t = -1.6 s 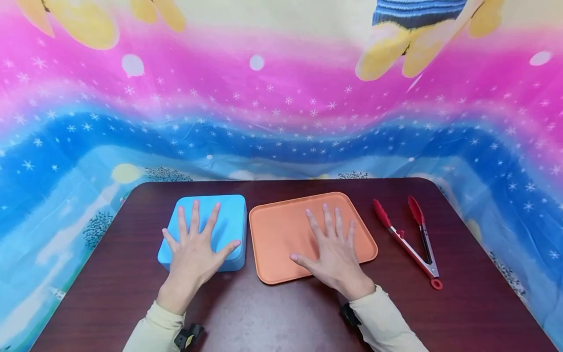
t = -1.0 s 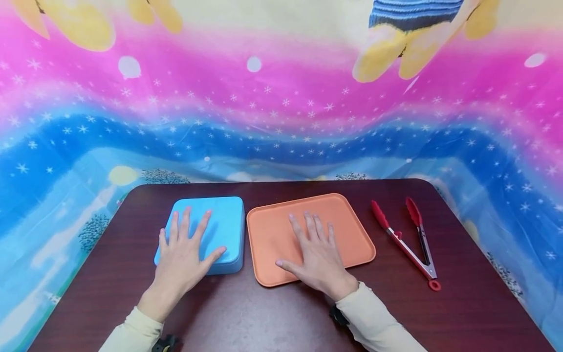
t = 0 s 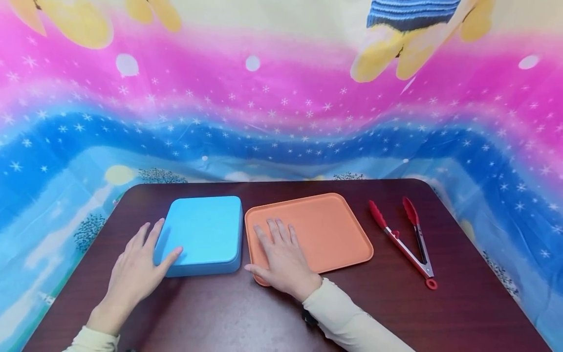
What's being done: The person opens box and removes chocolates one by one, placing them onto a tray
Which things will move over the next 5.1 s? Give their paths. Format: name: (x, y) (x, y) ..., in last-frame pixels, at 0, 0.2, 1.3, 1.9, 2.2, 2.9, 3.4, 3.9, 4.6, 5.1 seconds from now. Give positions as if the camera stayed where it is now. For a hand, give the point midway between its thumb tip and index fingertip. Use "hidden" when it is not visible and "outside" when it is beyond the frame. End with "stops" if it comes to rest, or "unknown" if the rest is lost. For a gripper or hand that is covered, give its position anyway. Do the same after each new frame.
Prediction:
light blue square lid: (201, 230) (201, 230) (199, 231) (198, 230) (198, 231) (198, 229) (197, 226) (200, 221) (200, 216) (201, 214)
blue square box: (201, 242) (201, 242) (201, 242) (201, 242) (201, 242) (200, 243) (200, 241) (201, 237) (201, 233) (200, 231)
left hand: (173, 233) (168, 235) (170, 251) (169, 252) (168, 252) (169, 250) (169, 246) (171, 239) (172, 235) (172, 232)
right hand: (252, 245) (243, 248) (233, 244) (233, 245) (232, 247) (232, 243) (232, 237) (233, 232) (233, 228) (233, 223)

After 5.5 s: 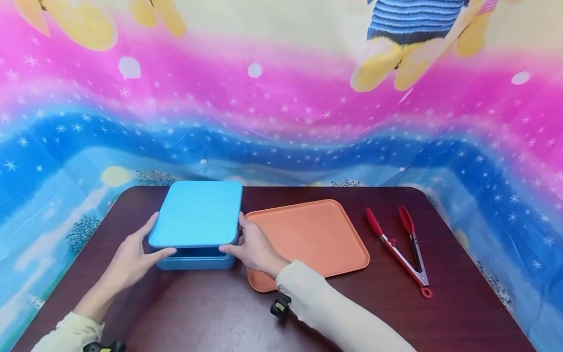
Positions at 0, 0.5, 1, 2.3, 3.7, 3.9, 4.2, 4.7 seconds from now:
light blue square lid: (198, 213) (197, 217) (188, 230) (148, 288) (132, 318) (131, 318) (133, 319) (143, 318)
left hand: (167, 229) (161, 226) (143, 227) (109, 281) (90, 314) (91, 314) unknown
right hand: (231, 228) (233, 228) (231, 243) (197, 293) (184, 319) (184, 320) (183, 319) (190, 308)

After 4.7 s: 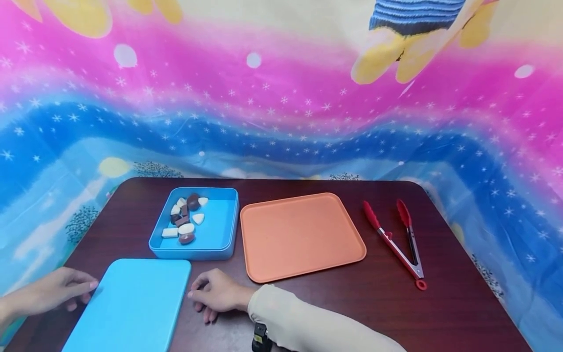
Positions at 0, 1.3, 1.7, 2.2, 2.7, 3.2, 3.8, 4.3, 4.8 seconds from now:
red and steel tongs: (401, 243) (401, 243) (401, 243) (401, 243) (401, 243) (401, 242) (402, 233) (390, 227) (353, 224)
left hand: (99, 281) (168, 202) stops
right hand: (189, 299) (277, 266) (295, 257) (340, 234) (381, 223) (404, 237) (406, 236) (394, 234) (358, 225)

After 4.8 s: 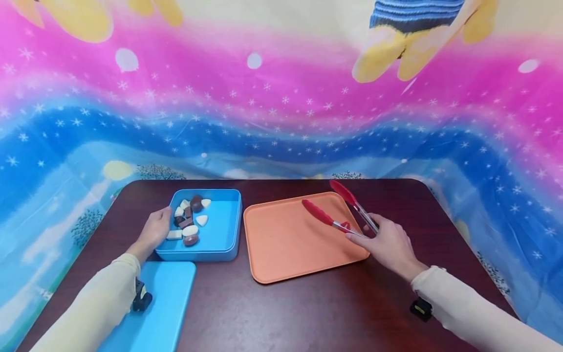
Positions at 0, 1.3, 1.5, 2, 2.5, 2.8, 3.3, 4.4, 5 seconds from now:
red and steel tongs: (356, 224) (287, 233) (279, 232) (256, 227) (238, 228) (230, 234) (225, 238) (246, 228) (279, 229)
brown oval chocolate: (191, 240) (191, 240) (191, 240) (191, 240) (191, 240) (191, 240) (189, 239) (205, 213) (242, 210)
right hand: (362, 225) (288, 241) (281, 241) (259, 232) (244, 237) (238, 243) (236, 247) (254, 236) (288, 235)

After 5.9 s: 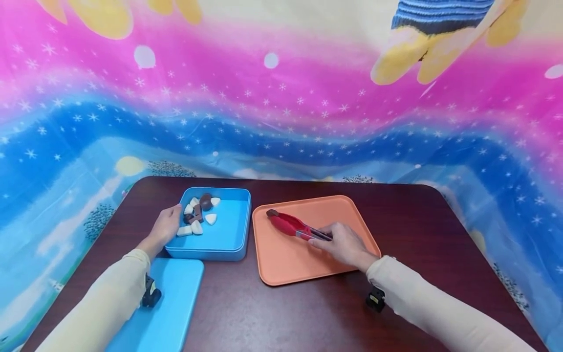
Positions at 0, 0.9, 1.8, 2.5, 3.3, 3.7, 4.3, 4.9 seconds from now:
red and steel tongs: (308, 232) (316, 224) (296, 225) (276, 227) (253, 224) (247, 225) stops
right hand: (312, 241) (320, 235) (297, 226) (275, 233) (255, 226) (249, 228) stops

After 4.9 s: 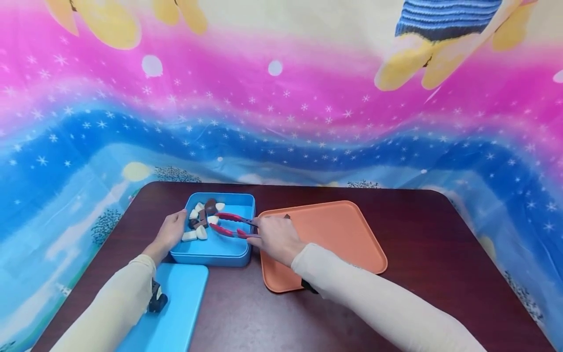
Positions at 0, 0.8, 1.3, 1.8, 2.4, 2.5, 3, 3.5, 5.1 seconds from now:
red and steel tongs: (248, 228) (259, 231) (279, 236) (297, 240) (312, 243) (316, 243) (326, 243) (338, 242) (309, 236)
white heart-shaped chocolate: (213, 220) (216, 214) (233, 218) (252, 221) (268, 221) (272, 221) (284, 222) (297, 221) (302, 224)
right hand: (252, 235) (263, 238) (283, 242) (301, 245) (318, 247) (322, 248) (334, 249) (345, 247) (310, 240)

